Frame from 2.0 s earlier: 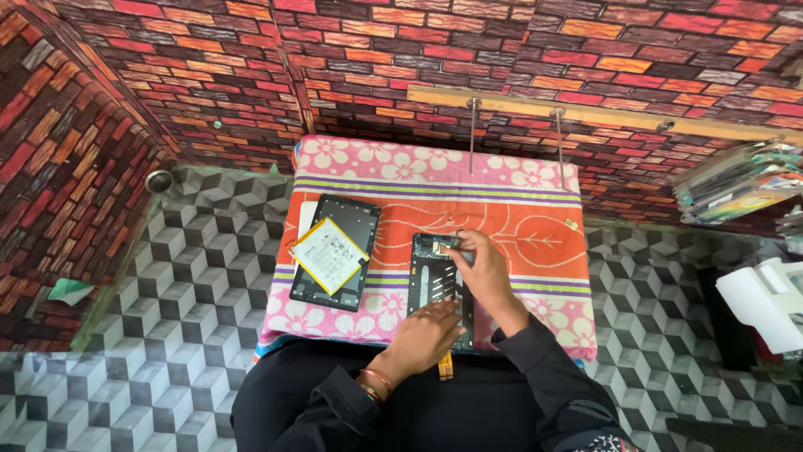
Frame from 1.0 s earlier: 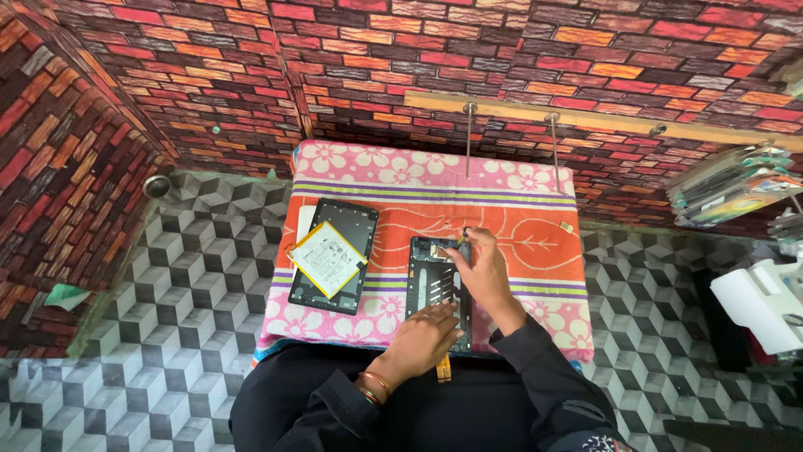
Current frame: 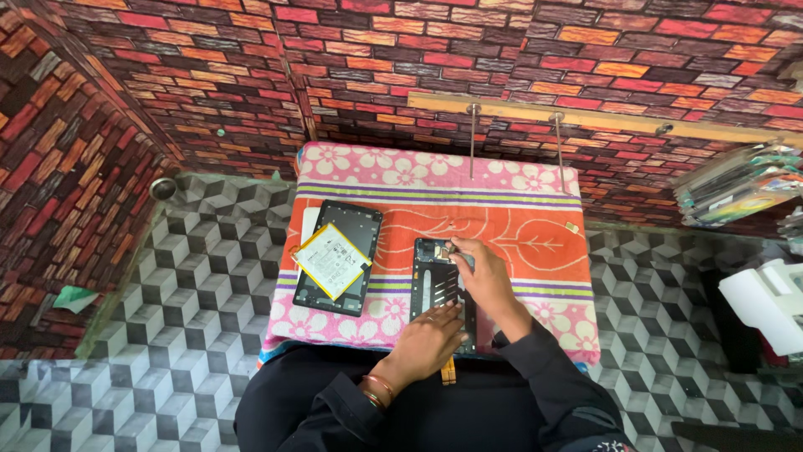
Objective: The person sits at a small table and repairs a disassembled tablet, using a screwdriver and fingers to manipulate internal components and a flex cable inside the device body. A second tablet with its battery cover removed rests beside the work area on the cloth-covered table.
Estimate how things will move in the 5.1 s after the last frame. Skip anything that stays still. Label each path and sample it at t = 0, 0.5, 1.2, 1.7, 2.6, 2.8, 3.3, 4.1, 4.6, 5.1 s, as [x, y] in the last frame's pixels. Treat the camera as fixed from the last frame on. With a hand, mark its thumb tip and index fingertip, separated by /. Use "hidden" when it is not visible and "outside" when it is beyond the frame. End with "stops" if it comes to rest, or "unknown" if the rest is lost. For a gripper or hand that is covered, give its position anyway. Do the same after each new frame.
small black and yellow screwdriver: [453, 251] [458, 245] [454, 245] [455, 240] [455, 240] [463, 237] [522, 238] [494, 237] [440, 237] [436, 245]
right hand: [450, 256]/[459, 241] [455, 250]/[464, 235] [452, 254]/[461, 237] [451, 249]/[463, 230] [449, 248]/[463, 228] [453, 245]/[470, 226] [512, 251]/[511, 250] [486, 254]/[490, 251] [436, 257]/[441, 254] [434, 260]/[435, 257]

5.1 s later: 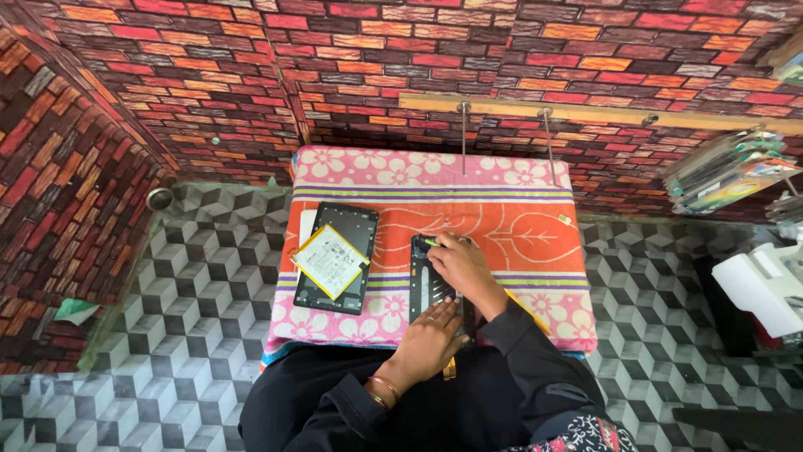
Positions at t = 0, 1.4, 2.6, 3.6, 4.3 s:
right hand: [432, 258]/[432, 255] [429, 265]/[432, 264] [432, 266]/[434, 263] [442, 273]/[432, 257] [432, 258]/[429, 255]

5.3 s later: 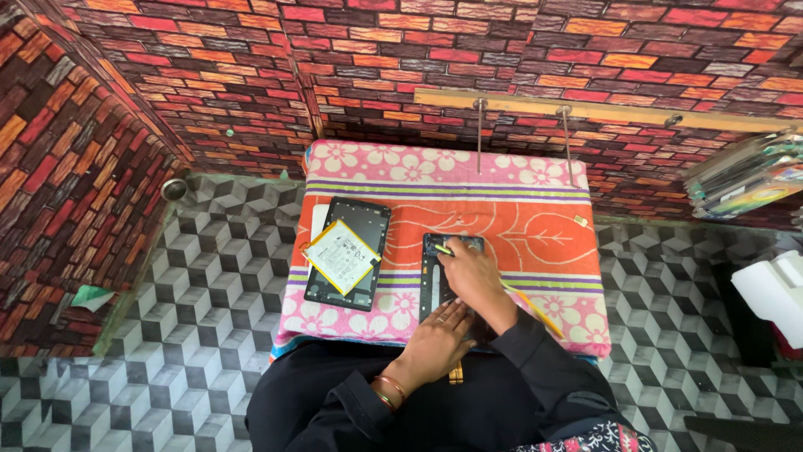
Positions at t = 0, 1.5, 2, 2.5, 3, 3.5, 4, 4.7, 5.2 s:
small black and yellow screwdriver: [443, 250] [443, 237] [443, 242] [439, 249] [464, 225] [460, 223] [453, 227] stops
left hand: [472, 343]/[468, 314] [475, 346]/[471, 316] [474, 346]/[471, 316] [472, 347]/[469, 319] [473, 346]/[471, 317] [473, 344]/[469, 316] [472, 344]/[469, 315] [477, 346]/[473, 316] [489, 342]/[475, 312]
right hand: [447, 264]/[441, 258] [441, 255]/[445, 250] [451, 259]/[445, 256] [445, 265]/[444, 260] [465, 247]/[455, 235] [452, 240]/[466, 204] [444, 240]/[462, 214] [446, 241]/[465, 215] [444, 239]/[463, 222]

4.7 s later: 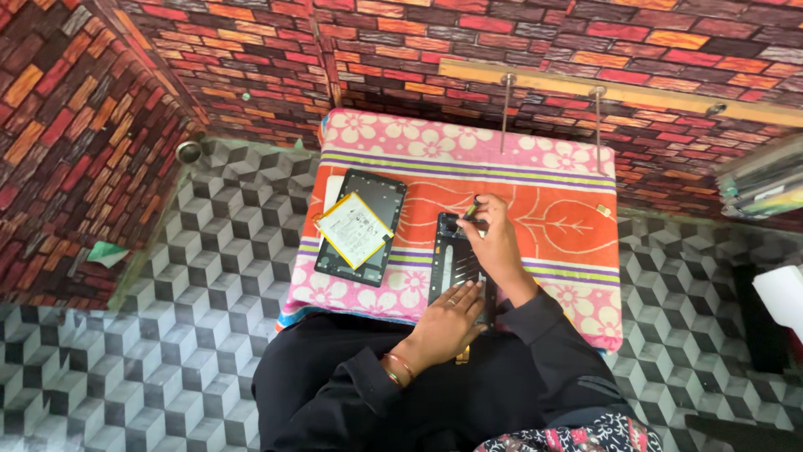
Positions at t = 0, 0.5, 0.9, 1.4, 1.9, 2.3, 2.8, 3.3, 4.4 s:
orange flex cable: [463, 355] hidden hidden hidden [469, 304] [464, 296] [461, 272] [459, 263] [459, 263]
left hand: [483, 329]/[481, 299] [495, 326]/[483, 295] [503, 313]/[493, 287] [494, 316]/[491, 295] [461, 272]/[450, 259] [453, 283]/[440, 250] [445, 283]/[442, 252] [441, 285]/[442, 252] [446, 289]/[443, 254]

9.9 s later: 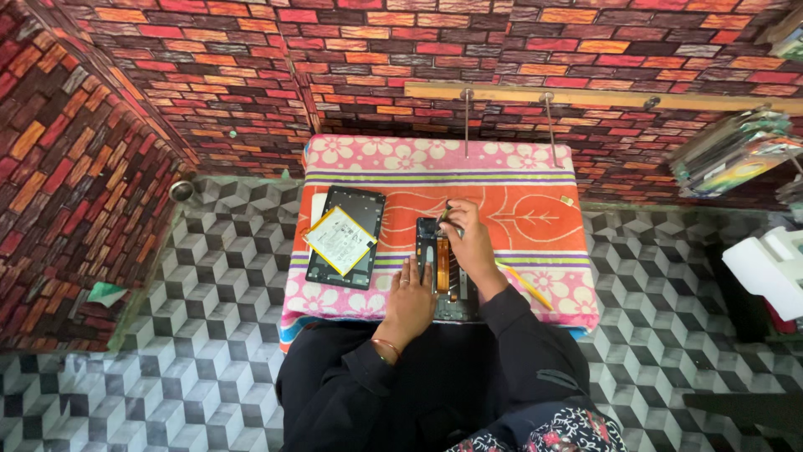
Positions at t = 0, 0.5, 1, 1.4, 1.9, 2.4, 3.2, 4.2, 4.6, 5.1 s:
small black and yellow screwdriver: [445, 215] [444, 213] [442, 214] [444, 217] [444, 216] [473, 212] [464, 221] [467, 216] [511, 228] [506, 244]
left hand: [437, 295]/[426, 263] [437, 297]/[426, 264] [443, 323]/[433, 282] [444, 322]/[432, 281] [445, 324]/[434, 282] [444, 326]/[435, 285] [442, 327]/[434, 286] [443, 328]/[434, 285] [449, 324]/[435, 287] [459, 307]/[454, 282]
right hand: [443, 224]/[453, 203] [438, 223]/[451, 199] [437, 222]/[449, 203] [438, 225]/[449, 206] [435, 224]/[449, 207] [466, 217]/[480, 199] [457, 224]/[470, 209] [462, 222]/[475, 202] [509, 236]/[511, 210] [513, 232]/[511, 226]

